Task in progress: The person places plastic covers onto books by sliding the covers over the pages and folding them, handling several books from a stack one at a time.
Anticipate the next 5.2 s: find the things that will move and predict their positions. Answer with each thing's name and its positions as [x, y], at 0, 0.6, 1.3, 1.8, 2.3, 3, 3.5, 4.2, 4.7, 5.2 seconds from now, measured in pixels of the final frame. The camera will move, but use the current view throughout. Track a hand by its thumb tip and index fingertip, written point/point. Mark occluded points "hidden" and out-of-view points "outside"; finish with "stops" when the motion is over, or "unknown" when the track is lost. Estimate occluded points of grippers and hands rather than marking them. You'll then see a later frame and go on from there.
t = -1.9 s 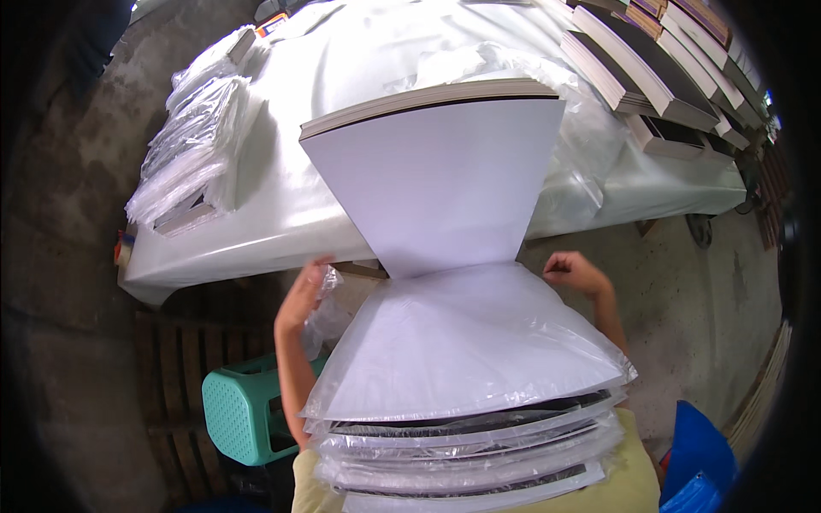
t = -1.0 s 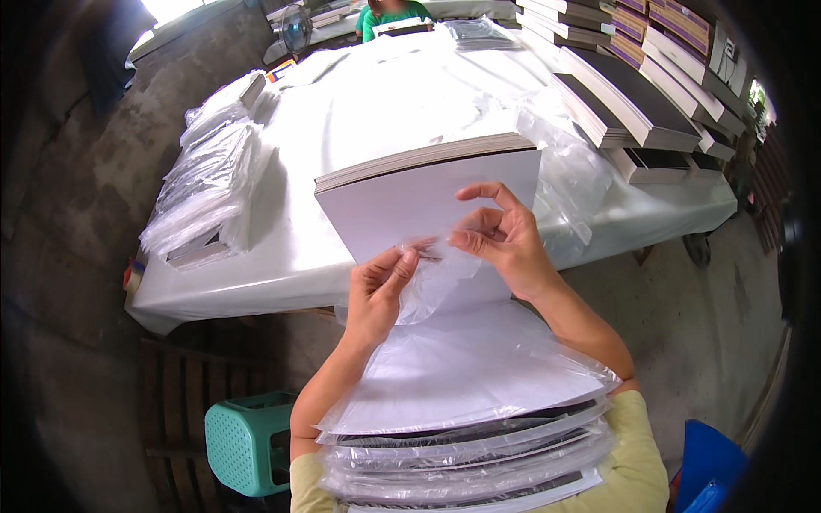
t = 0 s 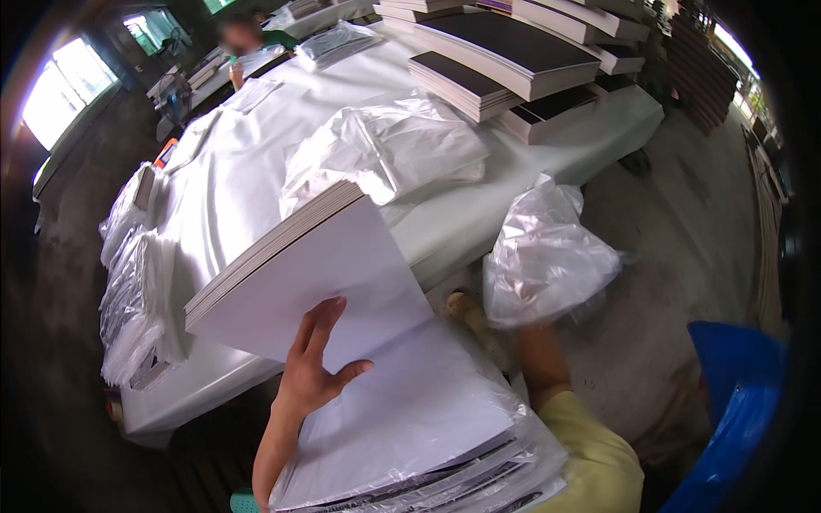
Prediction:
bunch of clear plastic bags: [545, 256] [245, 353] [220, 418] [250, 385] [293, 356] [230, 503] outside [274, 459] [241, 375] [248, 444]
clear plastic cover: hidden [555, 384] [449, 389] [409, 402] [425, 370] [299, 426] [366, 420] [350, 360] [288, 307] [328, 368]
black and white board: [321, 282] [321, 282] [321, 282] [321, 282] [321, 282] [321, 282] [321, 282] [321, 282] [314, 307] [342, 375]
left hand: [373, 371]/[346, 302] [217, 347]/[221, 307] [197, 391]/[182, 362] [307, 338]/[298, 335] [323, 344]/[314, 335] [219, 494]/[225, 438] [258, 487]/[256, 417] [269, 439]/[269, 376] [210, 337]/[180, 314] [232, 409]/[232, 393]
right hand: [500, 231]/[497, 232] [328, 354]/[328, 348] [348, 253]/[350, 245] [296, 310]/[320, 314] [293, 309]/[315, 317] [405, 264]/[387, 291] [460, 380]/[404, 369] [450, 238]/[466, 277] [409, 226]/[389, 206] [462, 305]/[450, 283]

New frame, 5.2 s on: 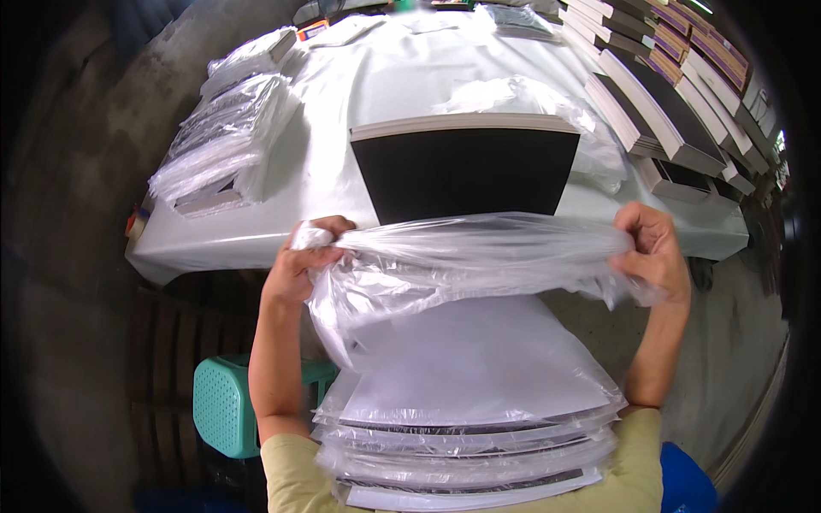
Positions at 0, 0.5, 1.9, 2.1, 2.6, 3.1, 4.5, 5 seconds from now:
bunch of clear plastic bags: [327, 301] [353, 315] [468, 270] [491, 237] [487, 242] [450, 240] [423, 267] [362, 294]
clear plastic cover: [475, 256] [472, 284] [492, 363] stops
clear plastic cover: hidden hidden hidden hidden hidden [493, 223] [529, 241] [504, 259]
black and white board: [475, 272] [473, 285] [492, 363] stops
left hand: [337, 255]/[344, 240] [390, 286]/[391, 285] [494, 289]/[467, 176] [476, 222]/[476, 217] [506, 240]/[499, 220] [479, 217]/[466, 217] [454, 315]/[471, 256] [347, 278]/[392, 231]
right hand: [617, 250]/[618, 229] [528, 293]/[528, 286] [506, 249]/[492, 231] [558, 175]/[560, 145] [510, 207]/[518, 164] [523, 194]/[543, 133] [599, 150]/[582, 175] [652, 253]/[604, 264]

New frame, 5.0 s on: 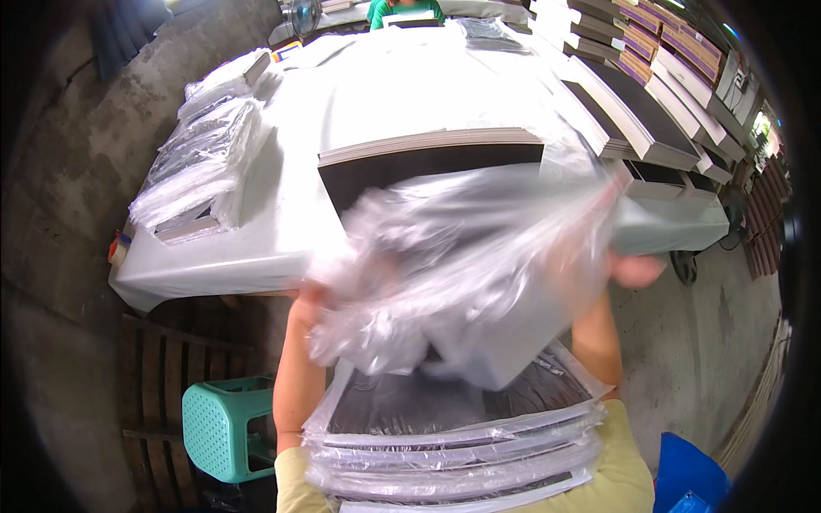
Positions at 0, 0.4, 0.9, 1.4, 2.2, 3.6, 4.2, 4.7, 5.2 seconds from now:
bunch of clear plastic bags: [340, 314] [351, 289] [317, 298] [348, 274] [267, 296] [373, 266] [408, 258] [305, 261] [380, 243]
clear plastic cover: [475, 276] [513, 302] [454, 265] [491, 262] [443, 280] [462, 361] stops
clear plastic cover: hidden hidden hidden hidden hidden hidden hidden [433, 249] [454, 247]
black and white board: [423, 173] [423, 173] [423, 173] [423, 173] [447, 276] [462, 361] stops
left hand: [324, 299]/[367, 253] [375, 364]/[401, 340] [356, 311]/[361, 282] [384, 308]/[384, 257] [315, 290]/[310, 269] [418, 245]/[428, 210] [441, 240]/[439, 225] [317, 219]/[302, 199] [427, 212]/[437, 216]
right hand: [625, 259]/[577, 274] [594, 266]/[572, 259] [569, 263]/[516, 224] [624, 234]/[569, 195] [584, 234]/[589, 211] [427, 230]/[421, 213] [458, 200]/[456, 156] [496, 196]/[498, 198] [485, 199]/[481, 225]

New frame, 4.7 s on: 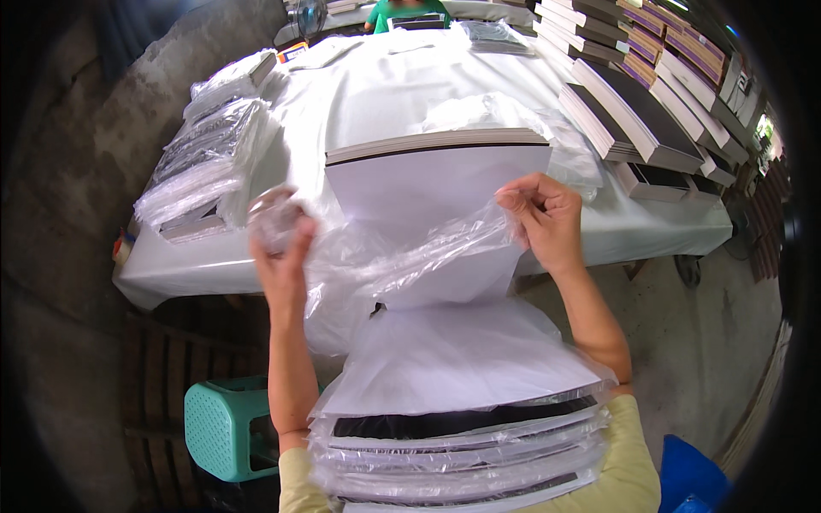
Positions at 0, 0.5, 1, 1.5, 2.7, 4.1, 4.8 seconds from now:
bunch of clear plastic bags: [308, 263] [383, 244] [295, 335] [362, 298] [310, 281] [387, 266] [369, 268]
clear plastic cover: [436, 250] [455, 248] [418, 283] [527, 289] [469, 261] [470, 373] [470, 373]
black and white board: [436, 212] [436, 212] [436, 212] [436, 212] [468, 273] [470, 373] [470, 373]
left hand: [320, 221]/[305, 201] [429, 213]/[439, 217] [330, 318]/[336, 284] [383, 325]/[402, 302] [332, 261]/[339, 246] [447, 259]/[428, 204] [418, 252]/[382, 167]
right hand: [498, 197]/[500, 198] [487, 200]/[484, 225] [588, 247]/[535, 238] [606, 265]/[556, 228] [583, 239]/[593, 229] [445, 238]/[443, 221] [493, 222]/[533, 140]

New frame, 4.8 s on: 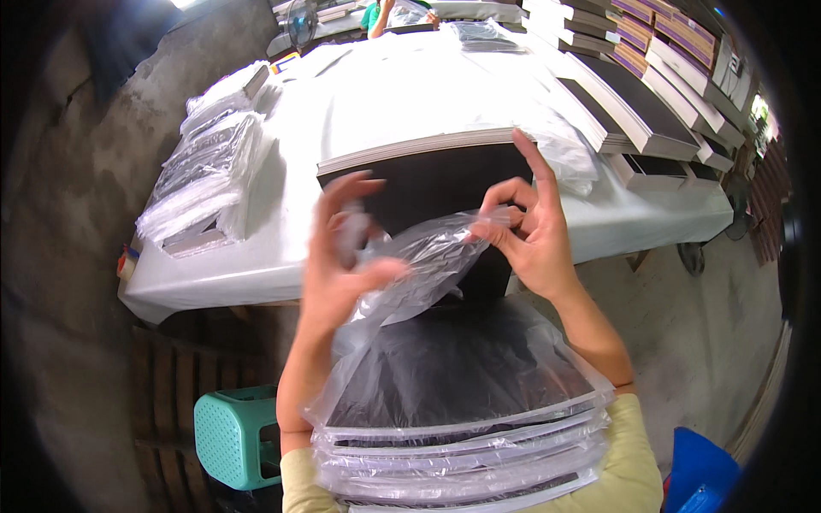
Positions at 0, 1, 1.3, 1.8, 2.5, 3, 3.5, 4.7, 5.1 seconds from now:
bunch of clear plastic bags: [359, 276] [352, 311] [352, 320] [307, 318] [330, 298] [354, 284] [349, 304] [341, 338] hidden
clear plastic cover: [430, 259] [443, 272] [442, 285] [408, 281] [481, 286] [437, 220] [439, 254] [459, 362] [459, 362]
black and white board: [434, 199] [434, 199] [434, 199] [434, 199] [434, 199] [431, 220] [434, 251] [459, 362] [459, 362]
left hand: [405, 258]/[367, 177] [443, 238]/[436, 237] [402, 252]/[425, 257] [256, 266]/[298, 257] [364, 335]/[382, 318] [327, 234]/[318, 199] [301, 274]/[304, 242] [365, 320]/[358, 311] [325, 279]/[365, 161]
right hand: [480, 225]/[516, 139] [467, 222]/[465, 245] [487, 202]/[480, 233] [552, 232]/[503, 257] [598, 203]/[540, 230] [554, 209]/[537, 154] [568, 211]/[566, 186] [540, 297]/[538, 292] [426, 289]/[418, 243]

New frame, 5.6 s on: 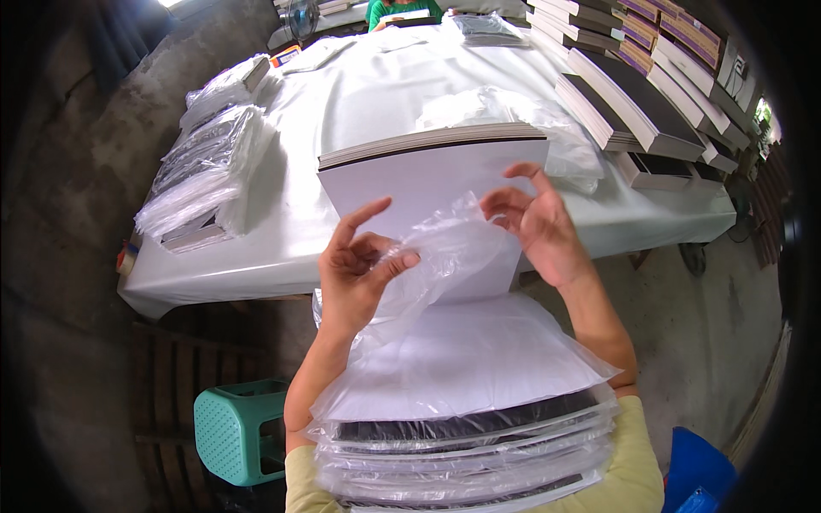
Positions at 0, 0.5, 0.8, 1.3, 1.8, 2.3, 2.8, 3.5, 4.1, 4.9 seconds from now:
clear plastic cover: [423, 263] [403, 282] [419, 270] [469, 283] [386, 297] [514, 305] [440, 229] [450, 276] [466, 364] [466, 364]
black and white board: [436, 205] [436, 205] [436, 205] [436, 205] [436, 205] [436, 205] [435, 225] [446, 284] [466, 364] [466, 364]
left hand: [412, 256]/[390, 210] [463, 268]/[452, 221] [455, 261]/[441, 220] [450, 334]/[474, 295] [257, 293]/[307, 249] [376, 360]/[417, 317] [333, 249]/[328, 213] [352, 278]/[355, 271] [369, 313]/[369, 311] [351, 312]/[348, 312]
right hand: [510, 218]/[508, 177] [473, 237]/[477, 200] [472, 240]/[470, 209] [513, 189]/[512, 227] [604, 266]/[541, 246] [636, 256]/[559, 189] [555, 223]/[549, 171] [591, 262]/[580, 204] [514, 301]/[512, 298] [505, 165]/[502, 161]

